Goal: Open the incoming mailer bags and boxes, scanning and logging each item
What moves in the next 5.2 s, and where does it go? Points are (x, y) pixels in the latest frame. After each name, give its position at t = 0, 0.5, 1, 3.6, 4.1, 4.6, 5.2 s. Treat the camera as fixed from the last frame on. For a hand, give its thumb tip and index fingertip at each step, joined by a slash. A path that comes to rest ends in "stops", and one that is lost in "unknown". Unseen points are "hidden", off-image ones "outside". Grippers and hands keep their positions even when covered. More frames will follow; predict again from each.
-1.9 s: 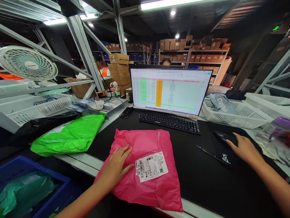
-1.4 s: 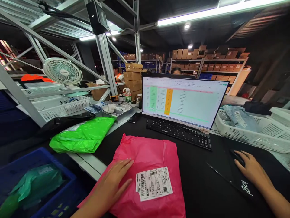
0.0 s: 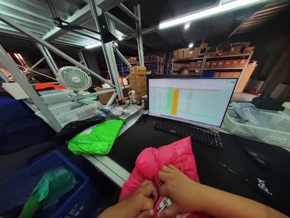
pink mailer bag: (165, 170) (177, 177) (181, 174) (176, 189) (161, 161) stops
yellow item in frosted bag: hidden hidden hidden (251, 215) (233, 205) stops
left hand: outside (140, 195)/(130, 182) (160, 217)/(150, 196) (191, 169)/(185, 157) (162, 153)/(155, 138) (180, 194)/(189, 173) (196, 208)/(201, 177)
right hand: outside/(163, 199) (201, 159)/(203, 163) (160, 175)/(155, 176) (239, 142)/(237, 146) outside outside outside

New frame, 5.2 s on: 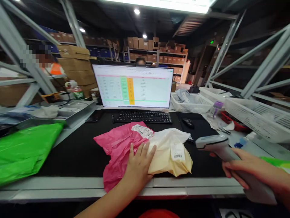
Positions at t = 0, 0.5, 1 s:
left hand: (154, 171)/(155, 147) (156, 176)/(156, 151) (156, 168)/(164, 154)

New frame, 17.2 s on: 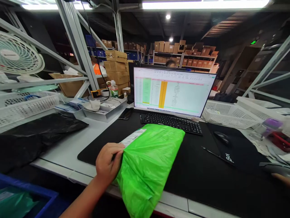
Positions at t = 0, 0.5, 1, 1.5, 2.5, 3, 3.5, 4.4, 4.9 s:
green mailer bag: (149, 162) (131, 161) (111, 153) (114, 150) (114, 150) (114, 153) (112, 154) (105, 160) (107, 163)
thin black utility knife: (217, 156) (217, 156) (217, 156) (217, 156) (217, 156) (217, 156) (184, 147) (203, 146) (201, 152)
left hand: (121, 149)/(123, 150) (113, 148)/(113, 146) (91, 143)/(91, 144) (127, 167)/(125, 155) (108, 180)/(106, 166) (92, 180)/(95, 182) (95, 181)/(97, 183) (109, 170)/(111, 166) (121, 182)/(115, 173)

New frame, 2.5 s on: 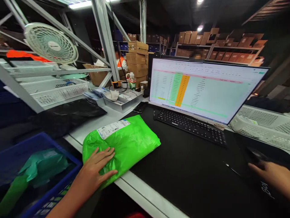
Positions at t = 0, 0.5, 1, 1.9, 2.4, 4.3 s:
green mailer bag: (122, 144) (122, 146) (121, 146) (112, 152) (115, 154) (140, 176)
thin black utility knife: (240, 176) (240, 176) (199, 155) (225, 161) (225, 172) (225, 172)
left hand: (115, 169)/(115, 155) (100, 166)/(103, 168) (103, 168)/(104, 169) (115, 163)/(117, 159) (126, 177)/(121, 165) unknown

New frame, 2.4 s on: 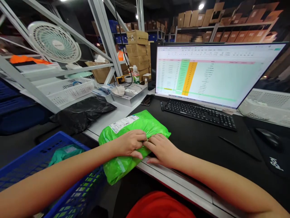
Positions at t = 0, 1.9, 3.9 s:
green mailer bag: (134, 140) (159, 156) (103, 118)
tan printed packet: hidden (172, 168) (139, 125)
right hand: (146, 164)/(143, 143) (182, 168)/(166, 159) (160, 121)/(160, 118)

